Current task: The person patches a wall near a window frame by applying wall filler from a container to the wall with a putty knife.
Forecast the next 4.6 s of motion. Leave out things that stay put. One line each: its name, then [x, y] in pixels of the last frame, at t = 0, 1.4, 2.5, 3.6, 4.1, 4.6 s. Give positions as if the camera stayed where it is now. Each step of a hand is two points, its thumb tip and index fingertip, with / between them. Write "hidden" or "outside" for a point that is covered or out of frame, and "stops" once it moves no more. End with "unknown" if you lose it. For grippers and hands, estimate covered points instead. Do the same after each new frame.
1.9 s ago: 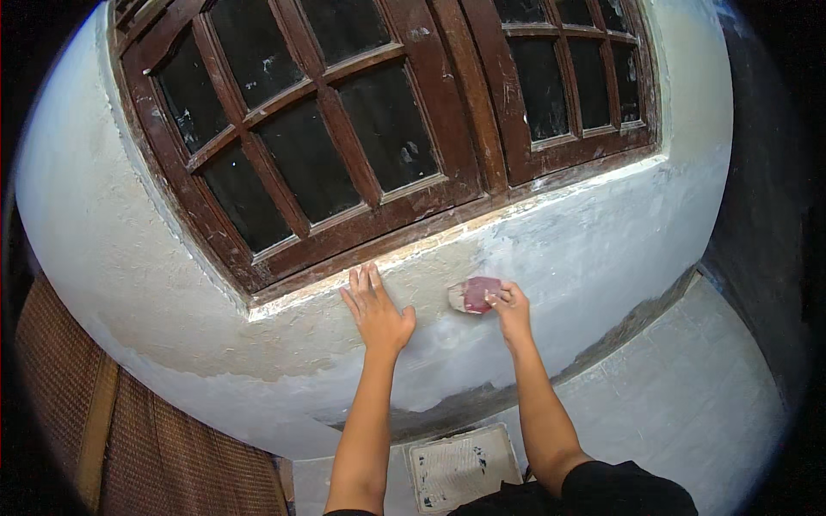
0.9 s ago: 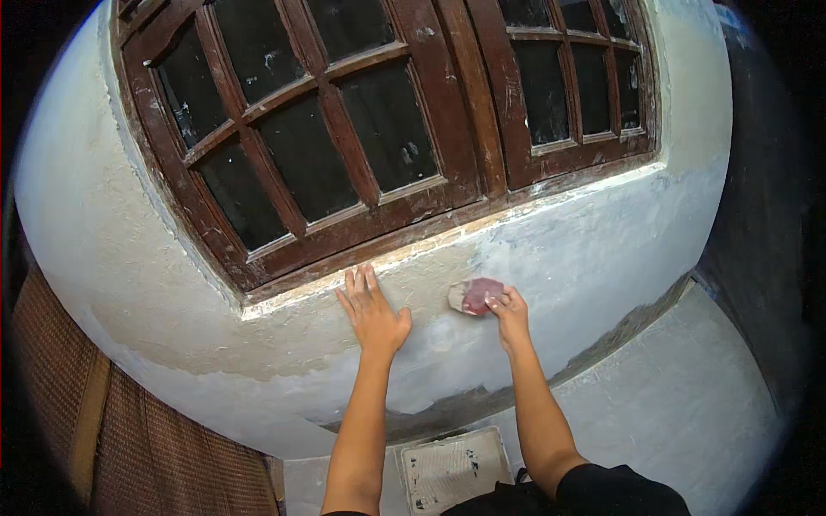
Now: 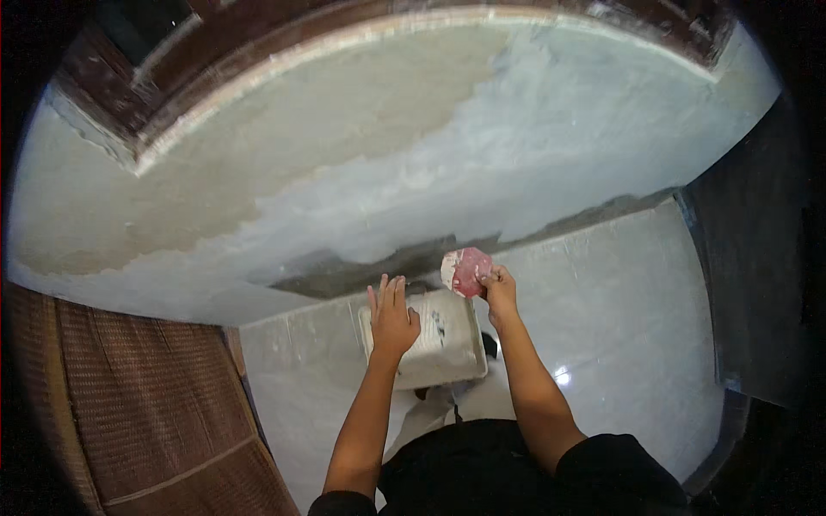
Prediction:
pink plastic putty scraper: [467, 271] [459, 316] [447, 319] [449, 268] [468, 199] [455, 170]
left hand: [407, 312]/[399, 280] [431, 367]/[424, 349] [419, 372]/[409, 352] [382, 303]/[370, 273] [362, 177]/[349, 115] [369, 149]/[335, 84]
right hand: [478, 277]/[480, 270] [462, 317]/[465, 313] [454, 321]/[457, 318] [467, 277]/[467, 259] [478, 221]/[482, 215] [453, 204]/[461, 207]

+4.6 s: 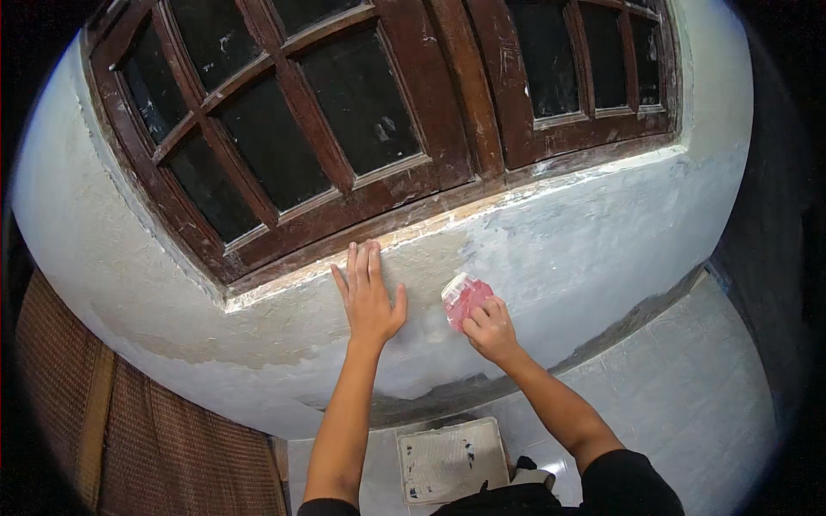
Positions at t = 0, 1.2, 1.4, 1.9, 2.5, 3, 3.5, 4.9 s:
pink plastic putty scraper: [466, 299] [483, 328] [478, 299] [474, 273] [474, 280] [492, 266] [481, 276] [481, 272]
right hand: [467, 326]/[471, 327] [485, 333]/[486, 325] [489, 302]/[489, 289] [488, 274]/[486, 263] [491, 276]/[492, 266] [498, 270]/[500, 260] stops

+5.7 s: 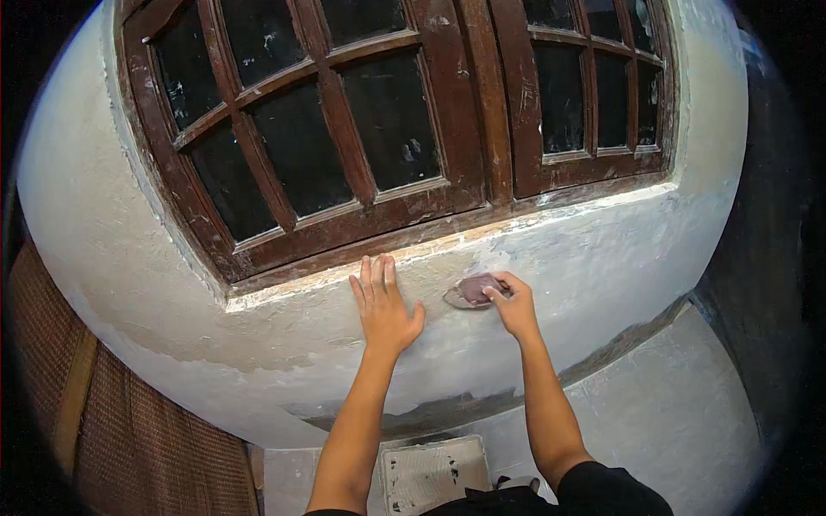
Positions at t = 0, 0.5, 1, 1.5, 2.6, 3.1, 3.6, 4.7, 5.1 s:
pink plastic putty scraper: [476, 290] [494, 289] [504, 287] [490, 297] [495, 310] [493, 288] [488, 291] [483, 453] [478, 454]
right hand: [491, 288]/[491, 278] [500, 290]/[503, 277] [511, 288]/[516, 277] [501, 300]/[507, 289] [503, 320]/[510, 310] [489, 316]/[496, 320] [480, 318]/[486, 324] [486, 448]/[488, 447] [479, 451]/[484, 452]

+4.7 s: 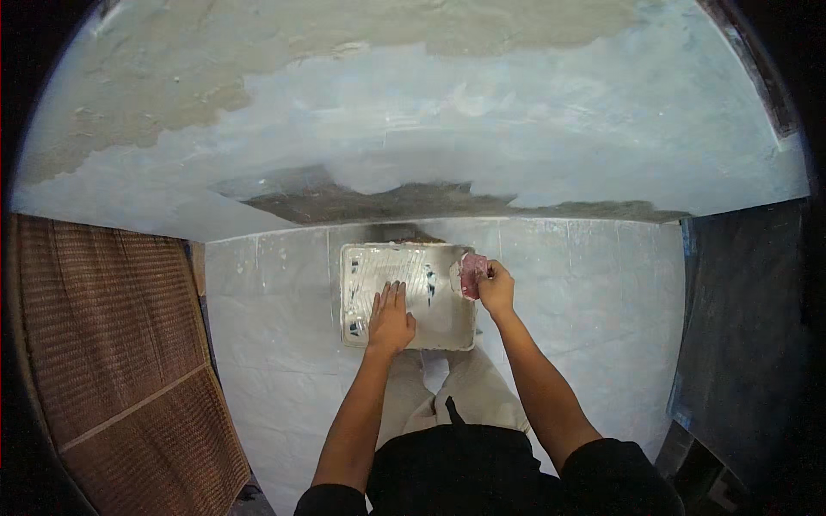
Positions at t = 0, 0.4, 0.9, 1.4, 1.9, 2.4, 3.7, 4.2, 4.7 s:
pink plastic putty scraper: [474, 273] [463, 271] [462, 272] [458, 272] [458, 274] [454, 274] [446, 282] [471, 254] [470, 228]
left hand: [407, 315]/[400, 283] [408, 326]/[403, 298] [410, 321]/[406, 295] [405, 321]/[401, 295] [401, 326]/[397, 301] [395, 326]/[390, 302] [380, 310]/[373, 280] [392, 275]/[385, 239] [368, 231]/[357, 181]
right hand: [479, 269]/[481, 268] [467, 268]/[470, 270] [465, 267]/[468, 269] [461, 271]/[465, 272] [463, 269]/[466, 269] [463, 273]/[465, 273] [461, 288]/[459, 280] [476, 275]/[485, 255] [476, 254]/[483, 215]

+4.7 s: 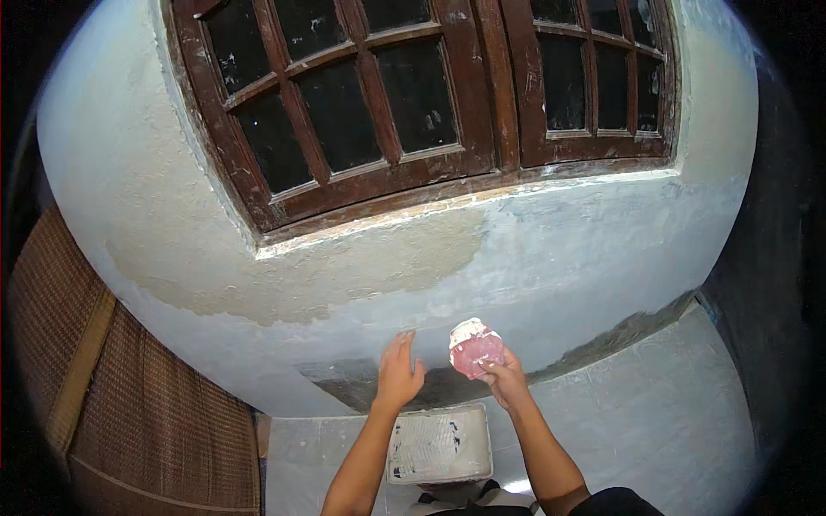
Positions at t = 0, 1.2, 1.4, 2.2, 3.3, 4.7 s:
pink plastic putty scraper: [475, 348] [420, 304] [418, 303] [432, 311] [435, 281] [430, 281]
left hand: [417, 362]/[409, 332] [367, 286]/[356, 249] [369, 290]/[356, 250] [378, 289]/[356, 246] [381, 288]/[360, 245] unknown
right hand: [481, 361]/[481, 341] [407, 323]/[407, 327] [403, 319]/[402, 322] [440, 318]/[442, 314] [443, 280]/[444, 272] [444, 276]/[447, 267]

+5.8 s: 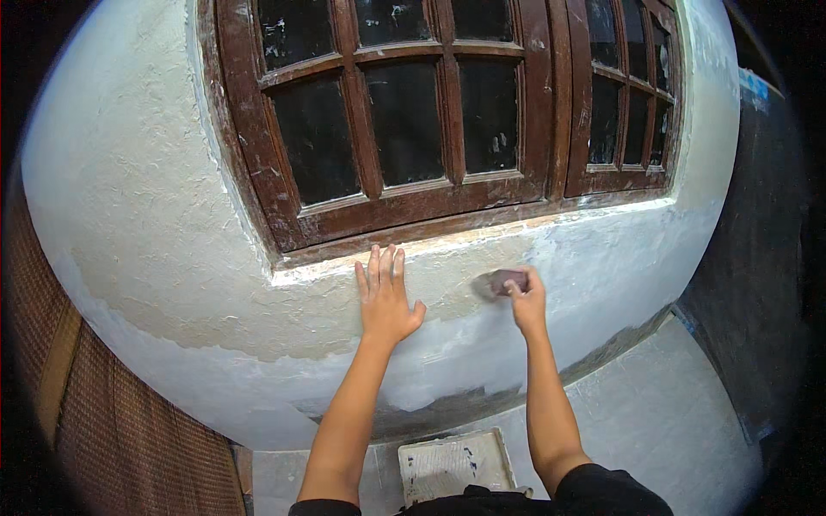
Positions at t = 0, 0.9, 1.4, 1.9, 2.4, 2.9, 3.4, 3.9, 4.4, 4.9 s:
pink plastic putty scraper: [505, 283] [517, 286] [505, 289] [489, 292] [494, 311] [498, 395] [489, 484] [491, 510] [491, 514] outside
right hand: [500, 286]/[503, 275] [520, 287]/[525, 279] [509, 291]/[511, 280] [499, 291]/[500, 280] [502, 310]/[506, 301] [503, 395]/[507, 391] [495, 488]/[492, 484] outside outside outside

